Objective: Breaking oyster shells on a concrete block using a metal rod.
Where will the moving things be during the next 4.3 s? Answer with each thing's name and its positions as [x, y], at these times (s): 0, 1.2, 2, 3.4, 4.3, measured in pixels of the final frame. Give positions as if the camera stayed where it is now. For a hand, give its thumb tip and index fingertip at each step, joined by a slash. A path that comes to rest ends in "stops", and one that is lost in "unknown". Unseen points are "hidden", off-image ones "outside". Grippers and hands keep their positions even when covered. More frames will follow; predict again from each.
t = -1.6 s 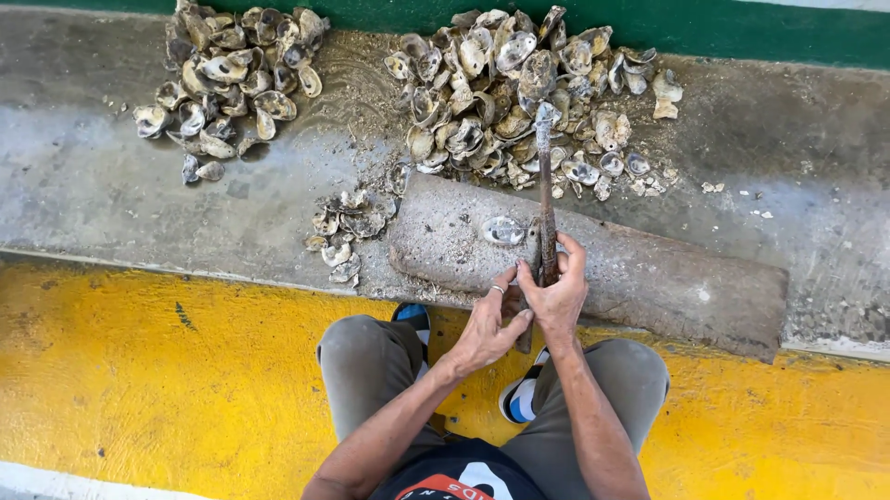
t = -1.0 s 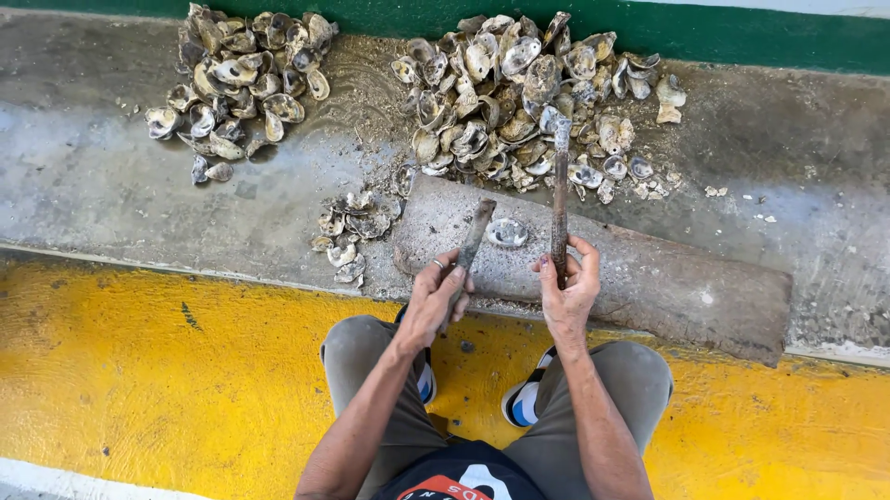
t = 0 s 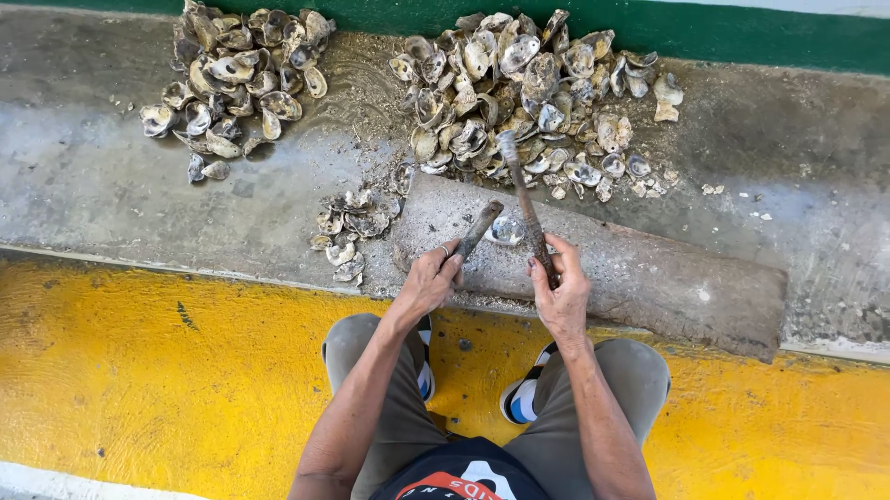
rusty metal rod hammer: [528, 208] [516, 226] [516, 216] [535, 205] [535, 214]
short gray punch rod: [469, 242] [468, 243] [471, 240] [526, 280] [528, 279]
round pearly oyster shell: [505, 232] [505, 232] [505, 232] [494, 226] [389, 172]
left hand: [458, 257]/[462, 243] [461, 251]/[460, 237] [463, 251]/[463, 238] [491, 231]/[484, 204] [404, 188]/[376, 170]
right hand: [534, 260]/[549, 236] [539, 278]/[536, 243] [537, 276]/[538, 243] [523, 270]/[536, 246] [521, 267]/[533, 250]

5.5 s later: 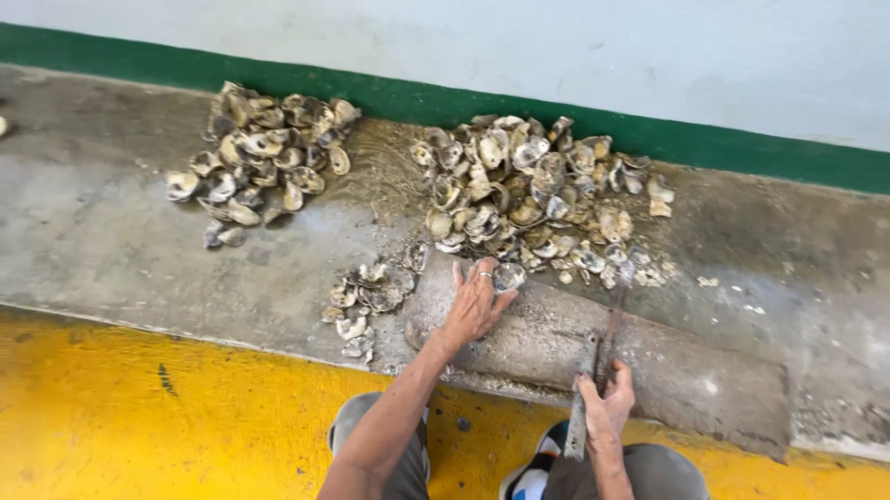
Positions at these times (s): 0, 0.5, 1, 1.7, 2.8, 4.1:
rusty metal rod hammer: [613, 326] [609, 315] [607, 311] [602, 309] stops
short gray punch rod: [583, 393] [581, 382] [583, 377] [578, 375] [577, 379] [573, 372]
round pearly oyster shell: [508, 276] [503, 273] [495, 270] [455, 263] hidden hidden
left hand: [513, 288]/[495, 262] [509, 290]/[490, 262] [503, 285]/[484, 260] [460, 273]/[445, 244] [437, 217]/[437, 214] [515, 322]/[515, 311]
right hand: [582, 373]/[601, 358] [579, 363]/[600, 347] [580, 358]/[597, 342] [577, 356]/[593, 340] stops

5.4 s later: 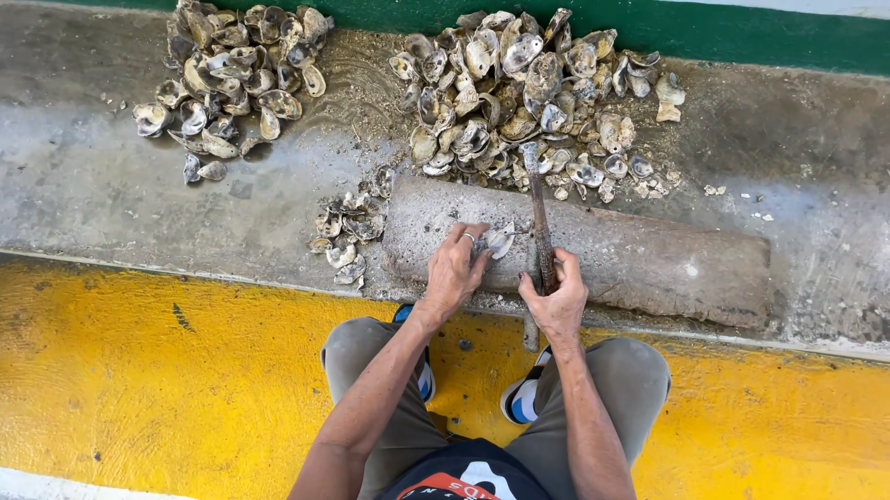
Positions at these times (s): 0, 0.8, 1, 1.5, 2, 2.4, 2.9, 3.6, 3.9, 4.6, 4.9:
rusty metal rod hammer: [540, 218] [530, 219] [518, 220] [501, 221] [533, 238] [565, 200] [549, 210] [531, 227] [519, 213] [505, 209] [510, 205]
short gray punch rod: [533, 289] [531, 289] [524, 288] [496, 272] [478, 243] [478, 241] [478, 242] [474, 249] [514, 277] [509, 291] [510, 285]
thin white oyster shell: [498, 243] [500, 244] [501, 244] [491, 243] [491, 243] [491, 243] [491, 243] [491, 243] [491, 243] [482, 240] [482, 234]
left hand: [487, 252]/[487, 226] [492, 257]/[493, 250] [490, 260]/[490, 244] [494, 307]/[484, 275] [458, 267]/[458, 243] [459, 263]/[458, 242] [459, 262]/[460, 240] [456, 266]/[456, 247] [517, 328]/[493, 279] [475, 230]/[486, 215] [481, 229]/[490, 219]
right hand: [526, 274]/[550, 250] [521, 275]/[546, 251] [515, 276]/[539, 252] [516, 272]/[526, 254] [546, 288]/[554, 251] [570, 276]/[588, 243] [556, 276]/[570, 245] [545, 280]/[554, 254] [508, 269]/[528, 254] [501, 281]/[510, 260] [508, 281]/[514, 259]

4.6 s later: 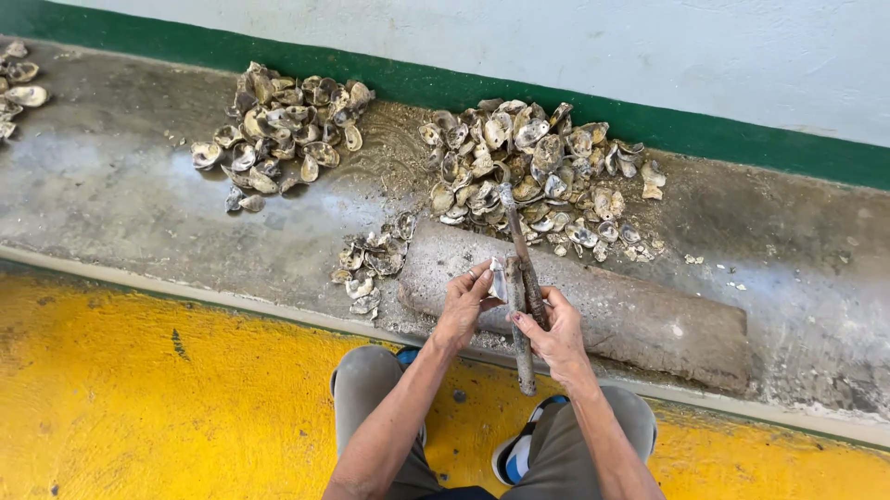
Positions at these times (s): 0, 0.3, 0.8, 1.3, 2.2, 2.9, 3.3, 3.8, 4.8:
rusty metal rod hammer: [521, 253] [523, 252] [535, 257] [550, 252] [575, 245] [551, 257] [525, 266] [539, 260] [530, 269]
short gray punch rod: [520, 325] [519, 323] [523, 319] [526, 317] [544, 304] [533, 315] [520, 324] [531, 322] [531, 330]
thin white oyster shell: [496, 281] [497, 276] [505, 274] [504, 264] [479, 271] hidden hidden hidden hidden
dark gray oyster shell: hidden hidden hidden hidden hidden hidden [450, 199] [463, 218] [499, 287]
left hand: [490, 272]/[500, 260] [496, 272]/[503, 265] [502, 271]/[508, 265] [508, 271]/[506, 261] [475, 266]/[478, 244] [430, 207]/[429, 201] [455, 218]/[445, 203] [457, 223]/[455, 214] [490, 288]/[487, 283]
right hand: [515, 315]/[522, 298] [518, 318]/[523, 300] [522, 307]/[528, 298] [525, 309]/[535, 296] [545, 293]/[557, 291] [529, 301]/[540, 296] [513, 315]/[527, 301] [527, 307]/[535, 299] [525, 313]/[533, 305]

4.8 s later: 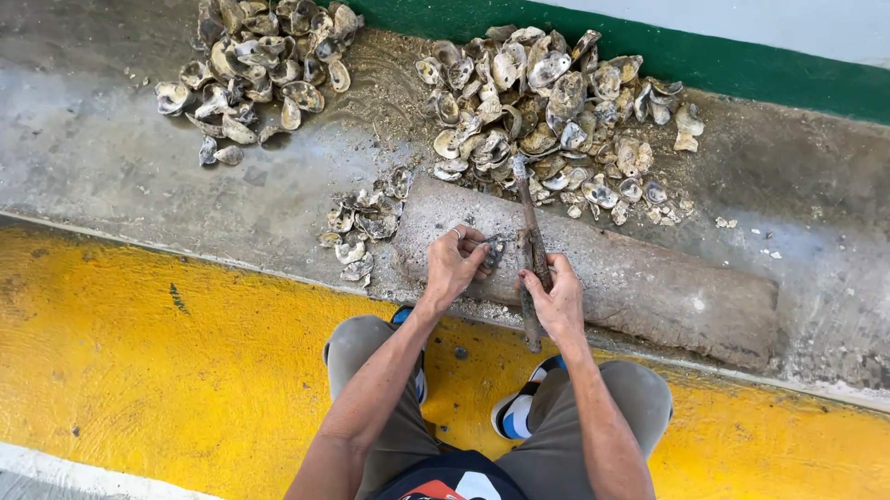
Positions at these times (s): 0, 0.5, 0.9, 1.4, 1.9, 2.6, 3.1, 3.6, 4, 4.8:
rusty metal rod hammer: [531, 224] [517, 228] [523, 226] [535, 229] [570, 219] [524, 251] [532, 246] [529, 247] [532, 240] [541, 234]
short gray punch rod: [530, 292] [520, 294] [515, 285] [478, 258] [477, 249] [479, 252] [482, 247] [478, 246] [481, 249] [519, 306]
left hand: [485, 245]/[483, 239] [485, 251]/[476, 240] [518, 331]/[506, 302] [456, 280]/[462, 251] [458, 271]/[463, 244] [458, 274]/[464, 246] [456, 275]/[461, 250] [456, 274]/[460, 247] [457, 273]/[460, 249] [471, 272]/[473, 258]
right hand: [524, 273]/[533, 263] [512, 277]/[525, 266] [518, 271]/[522, 267] [547, 284]/[557, 260] [577, 291]/[598, 256] [541, 302]/[543, 262] [549, 299]/[555, 262] [544, 297]/[550, 259] [549, 294]/[552, 267] [516, 289]/[537, 271]

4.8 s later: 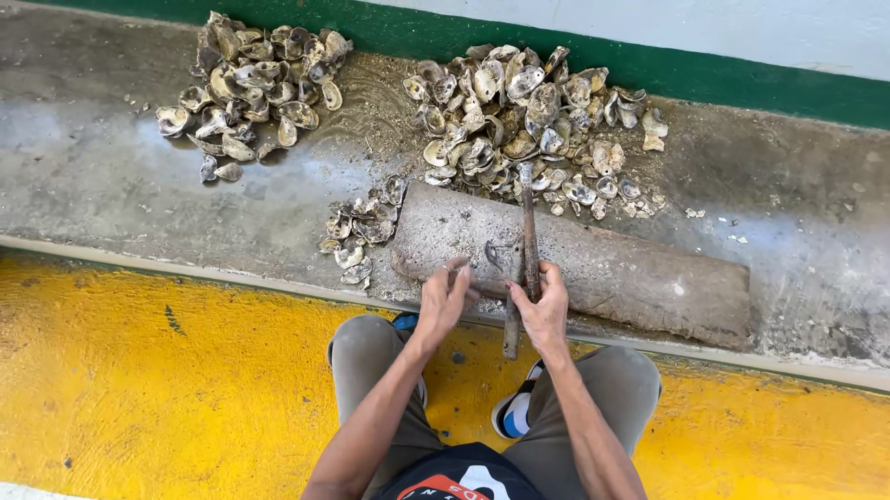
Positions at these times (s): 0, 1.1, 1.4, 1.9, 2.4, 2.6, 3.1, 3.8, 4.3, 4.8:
rusty metal rod hammer: [530, 232] [530, 229] [541, 202] [525, 235] [507, 233] [507, 235] [504, 232] [547, 210] [537, 211] [525, 212]
short gray punch rod: [513, 300] [521, 312] [556, 274] [552, 248] [540, 249] [540, 251] [538, 247] [561, 281] [543, 286] [535, 288]
dark gray oyster shell: [498, 254] [455, 244] [436, 226] [364, 188] hidden hidden hidden hidden hidden hidden
small blue-white oyster shell: hidden hidden hidden hidden hidden hidden [426, 118] [480, 242] [500, 257] [501, 256]
left hand: [468, 270]/[468, 259] [447, 241]/[451, 224] [432, 226]/[442, 212] [379, 206]/[373, 192] [408, 128]/[404, 124] [435, 124]/[427, 124] [430, 130]/[426, 120] [470, 233]/[470, 228] [488, 244]/[491, 246] [491, 244]/[492, 245]
right hand: [510, 284]/[528, 267] [522, 293]/[541, 275] [551, 256]/[568, 235] [550, 269]/[566, 228] [538, 272]/[547, 231] [536, 274]/[547, 235] [537, 270]/[544, 237] [558, 262]/[570, 232] [539, 264]/[545, 241] [530, 266]/[539, 240]

